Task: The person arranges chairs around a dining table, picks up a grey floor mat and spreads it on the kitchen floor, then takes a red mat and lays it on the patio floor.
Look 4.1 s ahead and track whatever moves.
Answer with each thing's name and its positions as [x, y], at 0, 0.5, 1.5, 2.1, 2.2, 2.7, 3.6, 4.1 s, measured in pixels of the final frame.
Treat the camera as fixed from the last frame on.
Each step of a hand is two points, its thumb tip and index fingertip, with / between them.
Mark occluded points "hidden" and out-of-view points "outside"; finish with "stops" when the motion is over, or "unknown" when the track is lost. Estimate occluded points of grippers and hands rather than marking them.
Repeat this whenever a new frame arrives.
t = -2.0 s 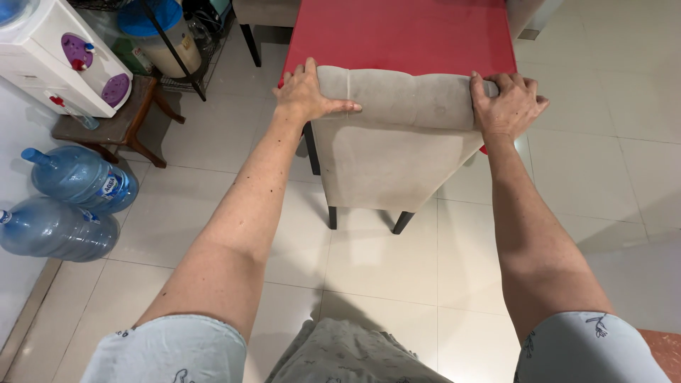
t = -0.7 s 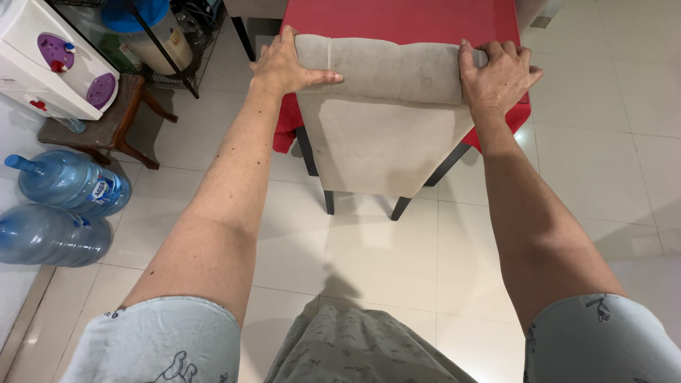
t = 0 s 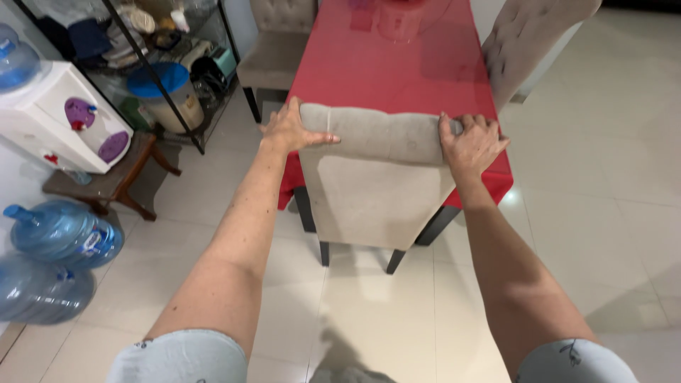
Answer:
left hand: [336, 146]/[301, 101] [339, 136]/[304, 94] [289, 143]/[282, 86] [203, 91]/[199, 59] [203, 78]/[200, 50] [202, 43]/[200, 24] outside outside
right hand: [445, 118]/[460, 124] [443, 108]/[456, 115] [459, 105]/[489, 98] [350, 70]/[367, 57] [305, 66]/[318, 54] [237, 64]/[245, 55] [206, 18]/[214, 13] outside

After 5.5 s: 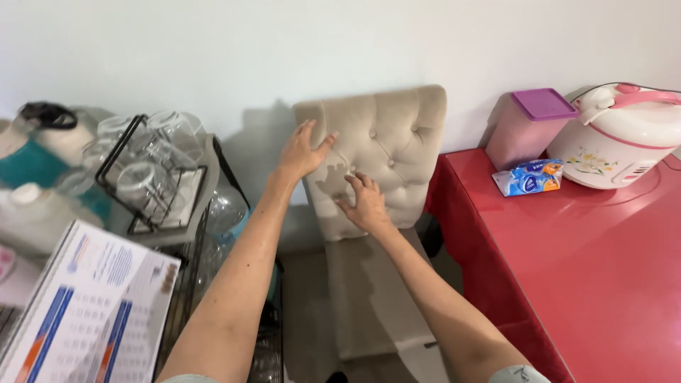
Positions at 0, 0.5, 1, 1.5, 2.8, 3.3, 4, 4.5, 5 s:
beige tufted dining chair: [378, 181] [374, 174] [373, 177] [371, 177] [364, 234] [376, 262] [462, 315] [464, 308] [505, 351]
left hand: [335, 136]/[311, 119] [319, 100]/[305, 96] [323, 106]/[306, 99] [327, 113]/[307, 108] [344, 214]/[313, 205] [371, 265]/[349, 254] [422, 330]/[411, 285] [428, 256]/[497, 201] [474, 312]/[522, 244]
right hand: [339, 205]/[347, 176] [305, 153]/[329, 111] [335, 114]/[379, 95] [339, 124]/[383, 101] [337, 198]/[386, 170] [364, 251]/[411, 202] [486, 344]/[510, 277] outside/[502, 326] outside

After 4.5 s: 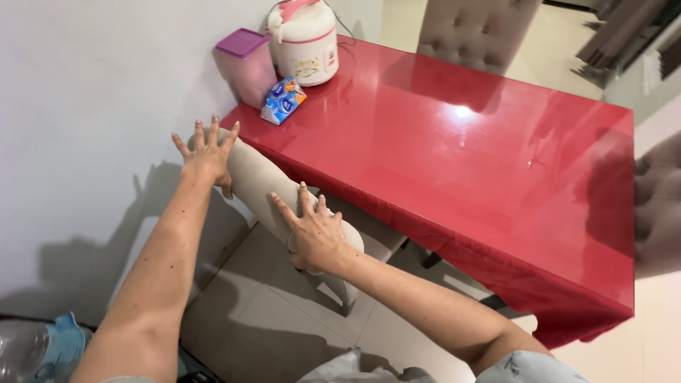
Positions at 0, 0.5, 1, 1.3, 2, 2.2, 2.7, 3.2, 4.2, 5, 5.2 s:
beige tufted dining chair: [287, 213] [315, 211] [331, 207] [329, 195] [335, 183] [339, 190] [357, 185] [357, 185] hidden hidden hidden
left hand: [227, 200]/[237, 125] [280, 207]/[278, 142] [300, 202]/[294, 142] [307, 190]/[299, 134] [305, 169]/[298, 113] [305, 178]/[307, 114] [496, 264]/[520, 202] outside outside outside outside
right hand: [299, 263]/[272, 194] [373, 250]/[338, 189] [385, 237]/[373, 170] [367, 220]/[380, 158] [360, 197]/[376, 139] [362, 193]/[379, 145] [539, 263]/[562, 237] outside outside outside outside

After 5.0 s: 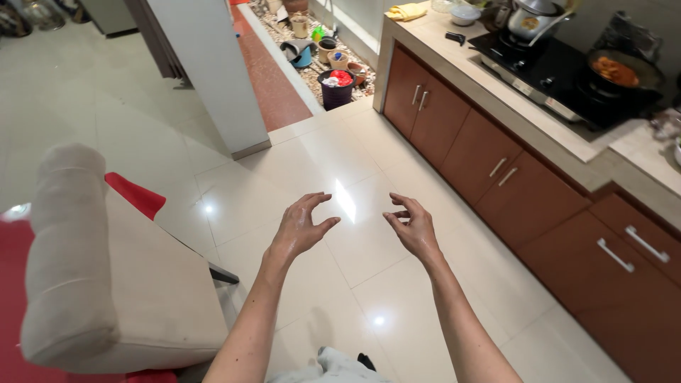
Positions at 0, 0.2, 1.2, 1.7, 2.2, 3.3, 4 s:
left hand: [339, 222]/[329, 199] [352, 198]/[340, 179] [309, 82]/[300, 73] [309, 44]/[299, 37] [302, 13]/[293, 8] outside outside
right hand: [384, 215]/[390, 196] [386, 189]/[391, 171] [335, 82]/[337, 73] [333, 39]/[334, 32] [329, 11]/[329, 6] outside outside

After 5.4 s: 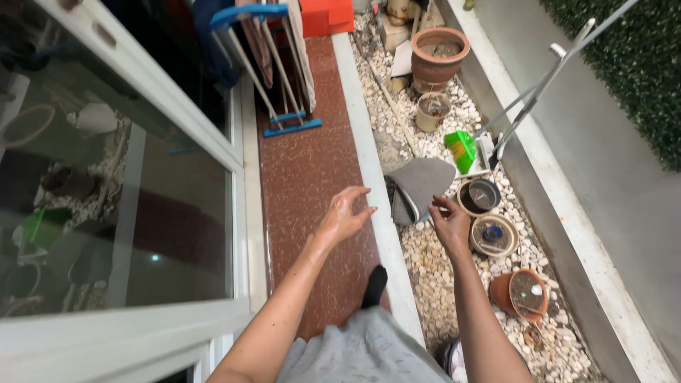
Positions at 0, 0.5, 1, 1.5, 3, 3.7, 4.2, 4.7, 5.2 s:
grey floor mat: [418, 186] [418, 186] [418, 186] [418, 186] [423, 178] [427, 170] [441, 142] [476, 139] [510, 188]
left hand: [374, 210]/[368, 190] [407, 135]/[402, 122] [421, 105]/[416, 94] [414, 101]/[414, 94] [409, 189]/[404, 182] [420, 168]/[415, 179] [447, 130]/[448, 135] [485, 119]/[487, 120] [546, 158]/[548, 165]
right hand: [429, 206]/[434, 196] [452, 149]/[456, 143] [461, 130]/[465, 125] [459, 136]/[464, 136] [405, 206]/[419, 189] [434, 177]/[437, 171] [451, 141]/[460, 132] [478, 141]/[490, 138] [533, 181]/[539, 186]

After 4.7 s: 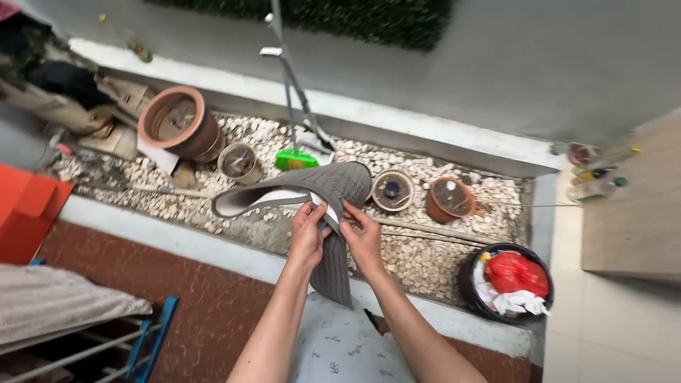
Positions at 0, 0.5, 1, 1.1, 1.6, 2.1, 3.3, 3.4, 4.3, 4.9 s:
grey floor mat: [325, 197] [418, 229] [570, 346] [616, 362] outside outside outside outside outside outside
left hand: [323, 204]/[324, 201] [425, 207]/[433, 207] [594, 271]/[599, 271] [637, 282]/[621, 284] outside outside outside outside outside outside
right hand: [342, 224]/[344, 205] [440, 233]/[444, 222] outside outside outside outside outside outside outside outside

